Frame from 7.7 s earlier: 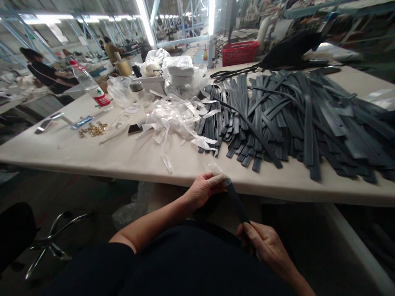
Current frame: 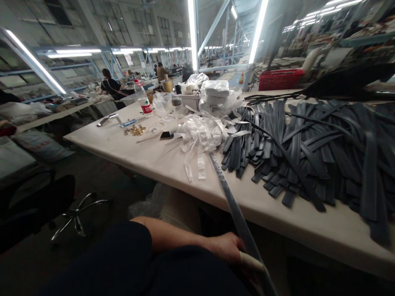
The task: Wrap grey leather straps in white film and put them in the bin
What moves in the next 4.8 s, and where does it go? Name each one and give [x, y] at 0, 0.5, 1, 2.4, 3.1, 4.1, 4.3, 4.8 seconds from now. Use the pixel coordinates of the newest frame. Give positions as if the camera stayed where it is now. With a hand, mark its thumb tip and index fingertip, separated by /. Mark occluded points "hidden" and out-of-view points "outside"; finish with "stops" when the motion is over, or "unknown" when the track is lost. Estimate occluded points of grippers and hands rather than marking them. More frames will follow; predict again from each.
grey leather strap: [250, 243] [247, 236] [243, 235] [242, 232] [237, 226] [243, 244] [236, 251] [228, 217]
white film sleeve: [231, 201] [234, 204] [242, 233] [241, 225] [233, 220] [230, 232] [225, 232] [227, 218]
left hand: [264, 272]/[263, 270] [249, 225]/[254, 226] [233, 196]/[246, 210] [242, 213]/[246, 209] [220, 181]/[226, 191] [174, 157]/[182, 159] [194, 163]/[201, 167] [237, 188]/[244, 197]

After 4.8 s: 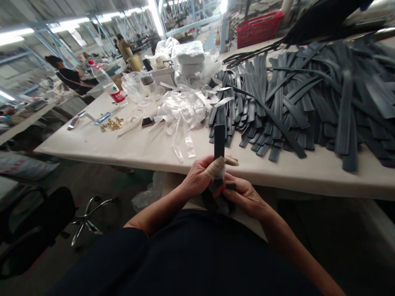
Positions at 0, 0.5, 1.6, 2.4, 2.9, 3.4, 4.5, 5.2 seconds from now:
grey leather strap: [219, 185] [209, 180] [290, 233] hidden hidden hidden hidden hidden
white film sleeve: [218, 186] [207, 176] [280, 240] outside hidden hidden hidden hidden
left hand: [223, 157]/[233, 162] [193, 142]/[201, 151] [275, 223]/[273, 235] [241, 197]/[240, 193] [245, 207]/[246, 205] [244, 208]/[246, 206] [247, 208]/[245, 209] [229, 203]/[233, 198]
right hand: [223, 189]/[215, 197] [217, 193]/[216, 206] [312, 192]/[278, 195] unknown

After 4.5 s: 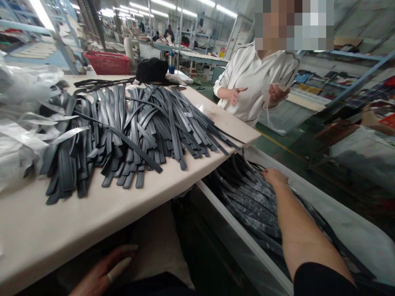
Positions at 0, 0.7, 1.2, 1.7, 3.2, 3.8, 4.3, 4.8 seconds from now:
grey leather strap: hidden hidden hidden hidden hidden [91, 173] [70, 228] [104, 237]
white film sleeve: outside outside outside outside [16, 255] [26, 246] [8, 204] outside
left hand: [129, 259]/[136, 253] [108, 271]/[120, 252] [68, 283]/[94, 259] unknown

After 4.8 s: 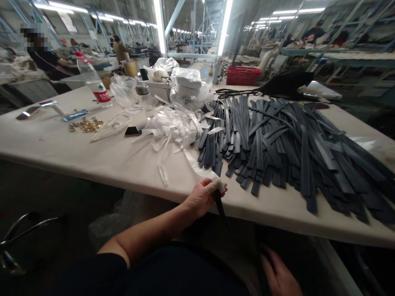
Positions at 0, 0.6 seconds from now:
grey leather strap: [222, 214] [240, 224]
white film sleeve: [199, 169] [187, 172]
left hand: [221, 180]/[220, 183] [205, 180]/[209, 184]
right hand: [260, 255]/[255, 248] [238, 227]/[231, 235]

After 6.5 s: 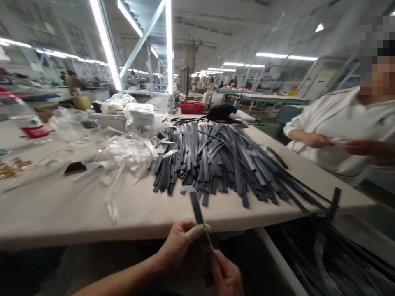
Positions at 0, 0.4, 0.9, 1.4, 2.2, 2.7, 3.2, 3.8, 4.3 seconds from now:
grey leather strap: [206, 238] [198, 244] [188, 243] [187, 248] [163, 239] [124, 245] [137, 244] [151, 243] [146, 248]
white film sleeve: [209, 244] [199, 246] [189, 243] [186, 243] [164, 240] [124, 245] [137, 243] [148, 239] [144, 247]
left hand: [205, 227]/[206, 234] [192, 219]/[196, 223] [179, 225]/[186, 225] [178, 229]/[183, 226] [155, 217]/[164, 223] [104, 198]/[117, 204] [121, 219]/[129, 230] [139, 213]/[143, 222] [127, 208]/[128, 223]
right hand: [209, 256]/[202, 272] [201, 255]/[196, 261] [192, 256]/[188, 261] [188, 254]/[184, 258] [158, 243]/[159, 251] [126, 269]/[135, 271] [146, 269]/[144, 249] [157, 256]/[154, 267] [151, 261]/[155, 280]

